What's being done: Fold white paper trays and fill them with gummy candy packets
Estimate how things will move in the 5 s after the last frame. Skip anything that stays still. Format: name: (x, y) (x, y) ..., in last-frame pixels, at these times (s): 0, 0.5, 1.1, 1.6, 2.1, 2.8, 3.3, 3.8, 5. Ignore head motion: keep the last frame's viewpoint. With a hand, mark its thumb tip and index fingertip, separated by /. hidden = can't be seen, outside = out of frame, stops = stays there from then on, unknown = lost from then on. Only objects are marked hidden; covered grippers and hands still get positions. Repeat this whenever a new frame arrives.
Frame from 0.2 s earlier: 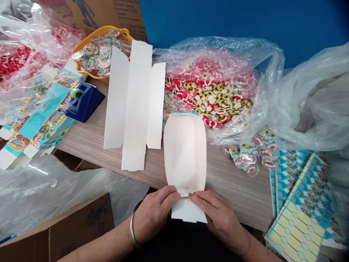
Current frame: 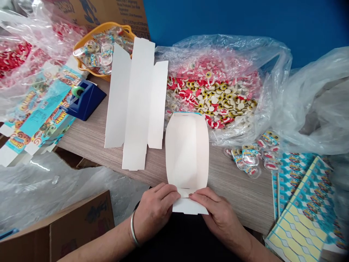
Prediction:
folded white paper tray: (187, 157) (187, 157) (187, 157) (186, 154) (194, 155) (193, 148) (193, 148) (192, 153) hidden
left hand: (172, 197)/(181, 198) (172, 196)/(179, 200) (171, 195)/(179, 198) (175, 193)/(181, 178) (178, 198)/(183, 199) (173, 191)/(179, 184) (172, 189)/(180, 179) (167, 170)/(173, 153) (112, 132)/(101, 122)
right hand: (205, 204)/(188, 198) (204, 209)/(192, 204) (203, 210)/(192, 202) (199, 193)/(196, 174) (192, 198)/(189, 189) (184, 189)/(182, 189) (181, 189)/(179, 182) (203, 174)/(206, 155) unknown

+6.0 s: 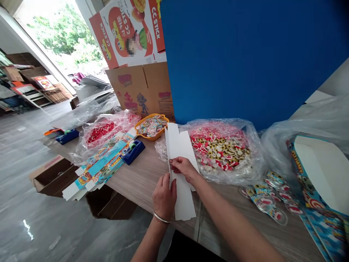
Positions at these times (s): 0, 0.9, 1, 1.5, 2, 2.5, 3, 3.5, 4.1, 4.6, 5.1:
white paper tray with gummy print: (180, 164) (202, 165) (217, 161) (210, 190) (212, 191) (214, 188) (212, 183) (215, 185) (215, 185) (220, 187) (213, 185)
left hand: (173, 180)/(171, 174) (151, 167)/(149, 163) (156, 169)/(151, 160) (184, 192)/(184, 183) (205, 226)/(204, 230) (217, 232)/(217, 234) (217, 225)/(216, 229) (216, 227)/(217, 234) outside/(222, 240) (213, 228)/(219, 233) (209, 227)/(213, 215)
right hand: (168, 160)/(172, 163) (214, 175)/(211, 178) (224, 187)/(219, 183) (248, 216)/(234, 196) (239, 233)/(234, 231) (230, 230)/(232, 233) (241, 251)/(225, 225) (237, 251)/(225, 234) (242, 245)/(231, 238) (239, 241)/(231, 242) (234, 235)/(232, 245)

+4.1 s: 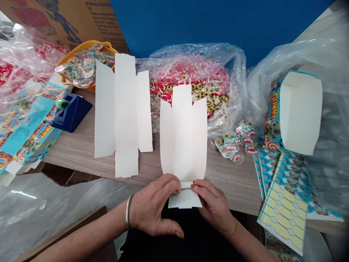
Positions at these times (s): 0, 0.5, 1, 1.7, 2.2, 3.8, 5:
white paper tray with gummy print: (183, 142) (188, 142) (182, 141) (183, 141) (183, 139) (184, 157) (178, 151)
left hand: (183, 216)/(181, 198) (172, 191)/(179, 191) (171, 184)/(177, 173) (177, 192)/(178, 194) (170, 188)/(176, 185) (117, 191)/(127, 170) (168, 179)/(167, 180)
right hand: (200, 191)/(191, 190) (198, 189)/(191, 192) (195, 186)/(192, 194) (185, 189)/(183, 184) (182, 186)/(181, 188) (125, 225)/(126, 210) (198, 173)/(193, 173)

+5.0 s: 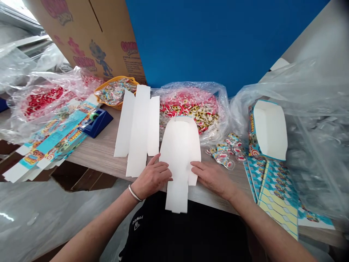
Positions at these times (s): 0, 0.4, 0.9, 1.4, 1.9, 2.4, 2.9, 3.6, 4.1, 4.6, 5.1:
white paper tray with gummy print: (180, 154) (183, 152) (185, 151) (183, 150) (184, 153) (182, 151) (182, 153) (181, 154) (183, 151) (182, 152) (186, 149)
left hand: (171, 175)/(170, 177) (178, 174)/(176, 178) (174, 172)/(177, 175) (179, 171)/(180, 174) (180, 175)/(181, 180) (186, 198)/(183, 184) (173, 181)/(181, 183) (171, 183)/(180, 181) (177, 182)/(181, 182) (177, 183)/(181, 179) (177, 182)/(181, 179)
right hand: (196, 173)/(192, 173) (189, 176)/(189, 178) (192, 172)/(192, 174) (193, 174)/(186, 167) (195, 186)/(185, 180) (194, 182)/(187, 182) (196, 184)/(188, 185) (193, 185)/(188, 186) (191, 178)/(187, 185) (190, 176)/(188, 164) (185, 180)/(183, 182)

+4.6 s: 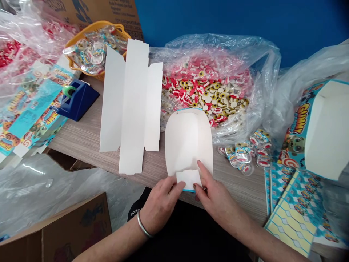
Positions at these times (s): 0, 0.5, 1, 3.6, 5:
white paper tray with gummy print: (189, 150) (194, 147) (193, 149) (189, 162) (159, 180)
left hand: (180, 192)/(185, 186) (179, 190)/(184, 185) (176, 185)/(180, 173) (170, 152)/(174, 141) (102, 157)/(107, 140)
right hand: (196, 184)/(194, 165) (189, 184)/(186, 185) (186, 186)/(185, 186) (206, 166)/(201, 141) (131, 150)/(133, 131)

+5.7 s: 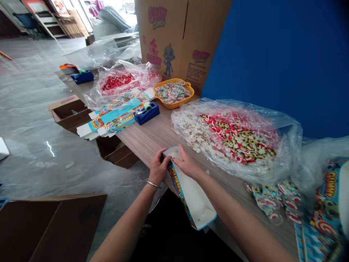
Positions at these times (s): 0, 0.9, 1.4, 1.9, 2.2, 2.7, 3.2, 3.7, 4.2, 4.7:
white paper tray with gummy print: (190, 191) (182, 172) (171, 152) (168, 147) stops
gummy candy packet: hidden hidden hidden (281, 214) (281, 214) (258, 206) (252, 209) (253, 220) (258, 234) (249, 235)
gummy candy packet: hidden hidden hidden (272, 201) (272, 201) (262, 200) (259, 205) (261, 214) (284, 236) (270, 230)
left hand: (170, 156)/(167, 149) (182, 192)/(175, 173) unknown
right hand: (171, 158)/(176, 142) (193, 204)/(195, 179) (192, 160)/(187, 151) outside/(296, 244) (302, 231)/(294, 222) (272, 211)/(271, 212) (265, 216)/(264, 221) (268, 233)/(265, 217) (276, 244)/(272, 231) (274, 238)/(263, 228)

